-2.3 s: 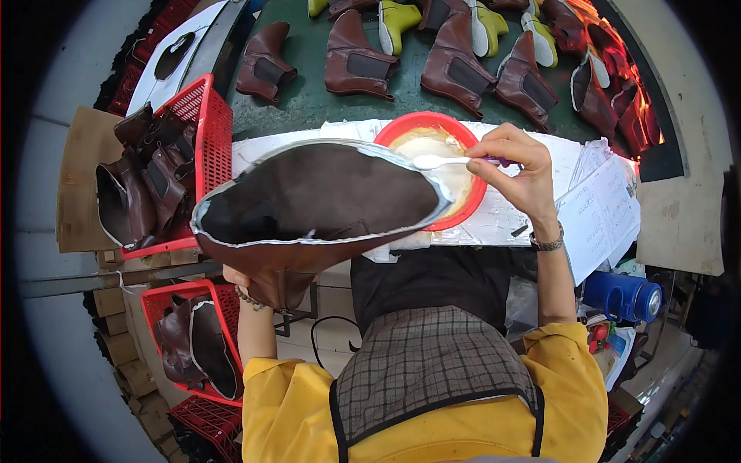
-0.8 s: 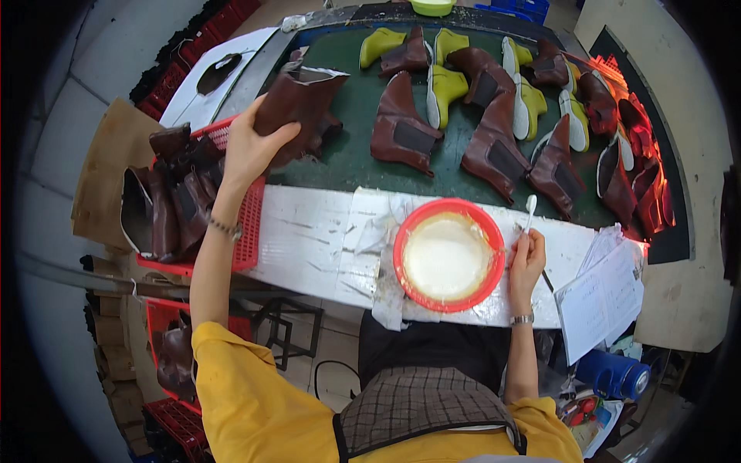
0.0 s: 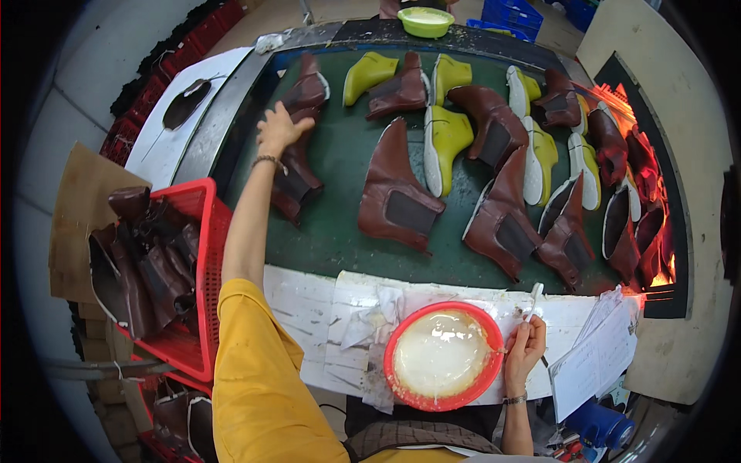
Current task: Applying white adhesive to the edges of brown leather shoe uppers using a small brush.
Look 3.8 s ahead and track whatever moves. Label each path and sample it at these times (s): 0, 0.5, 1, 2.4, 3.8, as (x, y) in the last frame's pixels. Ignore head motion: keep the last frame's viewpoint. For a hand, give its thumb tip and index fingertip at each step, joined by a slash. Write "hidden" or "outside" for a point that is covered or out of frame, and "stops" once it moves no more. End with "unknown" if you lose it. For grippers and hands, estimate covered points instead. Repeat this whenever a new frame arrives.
small white brush with purple grip: (531, 306) (537, 295) (531, 290) (485, 354) (474, 345)
brown leather shoe upper: (130, 204) (130, 204) (126, 223) (315, 353) (319, 346)
left hand: (306, 126)/(280, 102) (226, 126)/(199, 96) (126, 198)/(127, 189) (307, 327)/(305, 300) (318, 377)/(293, 323)
right hand: (524, 322)/(524, 318) (530, 315)/(530, 308) (525, 307)/(523, 303) (504, 359)/(505, 355) (489, 355)/(493, 346)

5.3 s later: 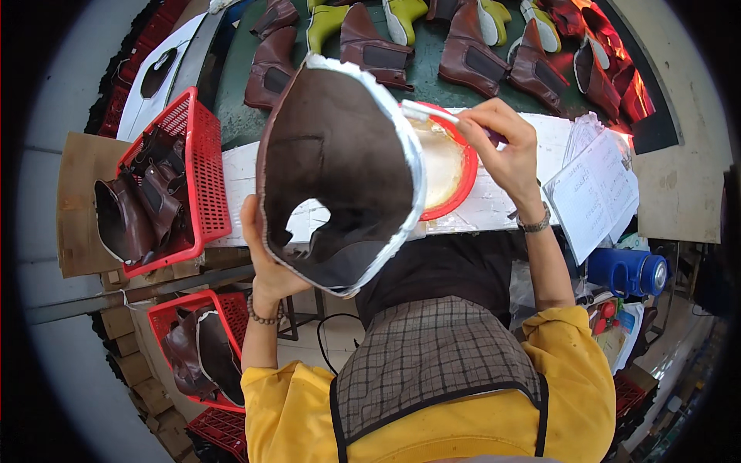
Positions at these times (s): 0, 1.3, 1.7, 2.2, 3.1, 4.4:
small white brush with purple grip: (446, 117) (399, 151) (379, 152) (492, 104) (498, 123) (492, 113)
brown leather shoe upper: (336, 179) (372, 236) (374, 231) (233, 150) (237, 76) (235, 80)
brown leather shoe upper: (215, 351) (215, 351) (215, 351) (215, 351) (215, 351) (188, 271)
left hand: (334, 262)/(241, 197) (309, 266)/(334, 237) (278, 260)/(340, 224) (208, 220)/(251, 153) (230, 93)/(227, 106) (162, 285)/(153, 269)
right hand: (462, 128)/(460, 118) (442, 143)/(440, 130) (407, 144)/(407, 130) (497, 127)/(490, 123) (499, 141)/(494, 141) (497, 129)/(488, 127)

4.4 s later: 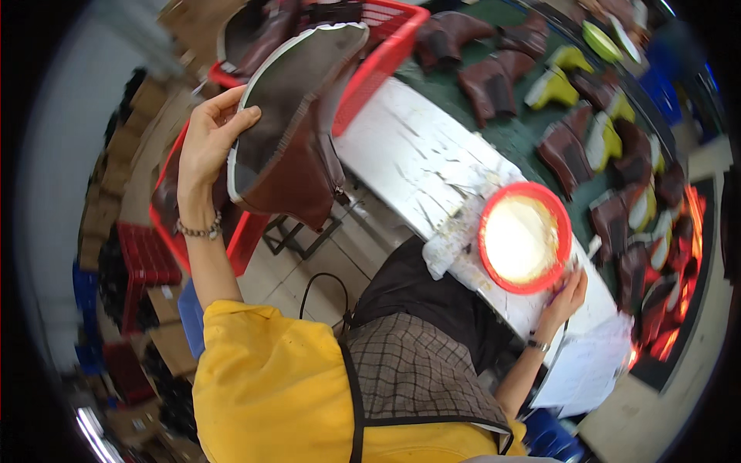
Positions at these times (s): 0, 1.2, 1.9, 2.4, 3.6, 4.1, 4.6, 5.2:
small white brush with purple grip: (586, 256) (548, 232) (550, 250) (526, 239) (542, 239) (537, 223) (541, 224) (499, 197)
brown leather shoe upper: (292, 127) (448, 221) (438, 151) (469, 170) (487, 143) (420, 204) (431, 218) (468, 276)
left hand: (255, 112)/(260, 92) (472, 193)/(480, 180) (419, 199)/(426, 120) (424, 213)/(443, 147) (436, 194)/(445, 106) (337, 204)/(363, 152) (371, 212)/(396, 174) (398, 244)/(446, 248)
right hand: (579, 269)/(574, 262) (555, 246)/(565, 236) (557, 264)/(560, 258) (533, 254)/(539, 245) (547, 257)/(549, 252) (548, 240)/(553, 232) (552, 238)/(557, 230) (525, 207)/(530, 196)

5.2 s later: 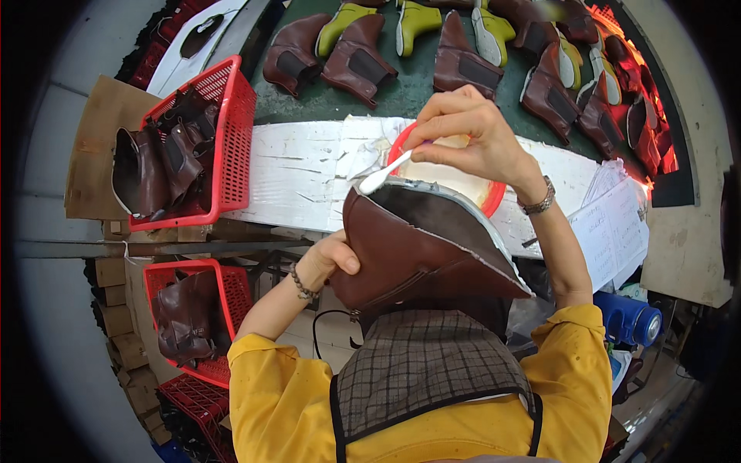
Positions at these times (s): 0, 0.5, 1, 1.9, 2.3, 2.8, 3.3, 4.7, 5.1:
small white brush with purple grip: (390, 169) (528, 143) (523, 166) (520, 157) (515, 148) (512, 139) (436, 184) (459, 164) (486, 169)
brown leather shoe upper: (423, 252) (256, 93) outside (317, 10) stops
brown leather shoe upper: (147, 171) (147, 171) (147, 171) (147, 165) (134, 124) (312, 174) (304, 189) (334, 170) (328, 170)
left hand: (342, 269)/(391, 239) (246, 124)/(244, 88) (285, 13)/outside (149, 138)/(119, 142) (139, 123)/(121, 120) (264, 209)/(293, 183) (300, 148)/(254, 135) (333, 132)/(332, 121) (334, 228)/(303, 158)
right hand: (422, 159)/(419, 145) (529, 160)/(522, 161) (522, 181)/(520, 178) (510, 174)/(511, 169) (512, 167)/(512, 165) (522, 160)/(520, 154) (455, 181)/(461, 184) (475, 179)/(475, 166) (503, 179)/(503, 171)

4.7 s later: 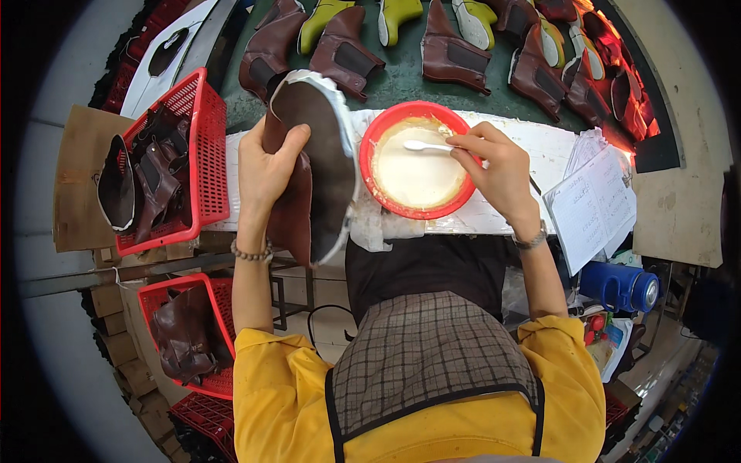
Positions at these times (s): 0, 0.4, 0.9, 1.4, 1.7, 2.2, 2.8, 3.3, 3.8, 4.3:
small white brush with purple grip: (438, 148) (466, 151) (416, 174) (430, 146) (416, 191) (446, 143) (432, 142) (366, 158) (458, 148) (498, 122)
brown leather shoe upper: (310, 168) (306, 167) (328, 156) (329, 127) (328, 112) (292, 184) (339, 207) (404, 241) (316, 191) (249, 129)
left hand: (306, 129)/(304, 119) (318, 225)/(280, 159) (321, 224)/(281, 172) (336, 202)/(269, 164) (329, 171)/(284, 138) (266, 255)/(276, 212) (284, 264)/(307, 228) (320, 275)/(366, 250) (275, 262)/(292, 201) (235, 178)/(262, 169)
right hand: (455, 162)/(454, 149) (484, 160)/(483, 152) (439, 176)/(439, 167) (456, 154)/(457, 138) (448, 194)/(444, 180) (466, 147)/(467, 142) (458, 146)/(456, 134) (405, 141)/(397, 127) (474, 152)/(473, 143) (501, 144)/(496, 139)

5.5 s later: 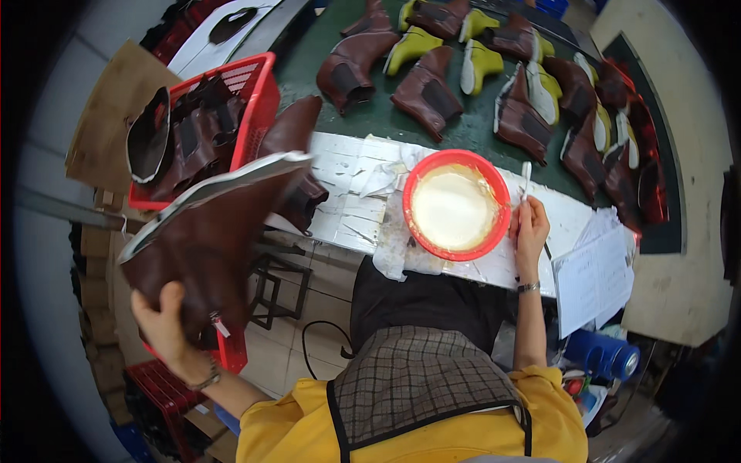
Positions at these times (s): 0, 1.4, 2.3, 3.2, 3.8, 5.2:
small white brush with purple grip: (526, 183) (471, 208) (490, 200) (486, 170) (447, 230) (479, 201)
brown leather shoe upper: (206, 249) (382, 252) (377, 180) (402, 194) (388, 132) (369, 225)
left hand: (174, 276)/(156, 264) (384, 225)/(392, 208) (374, 236)/(341, 152) (373, 261)/(345, 203) (376, 185)/(359, 154) (283, 226)/(310, 199)
right hand: (527, 202)/(522, 198) (499, 210)/(501, 197) (505, 208)/(507, 201) (497, 183)/(500, 173) (471, 238)/(474, 223) (502, 209)/(503, 199)

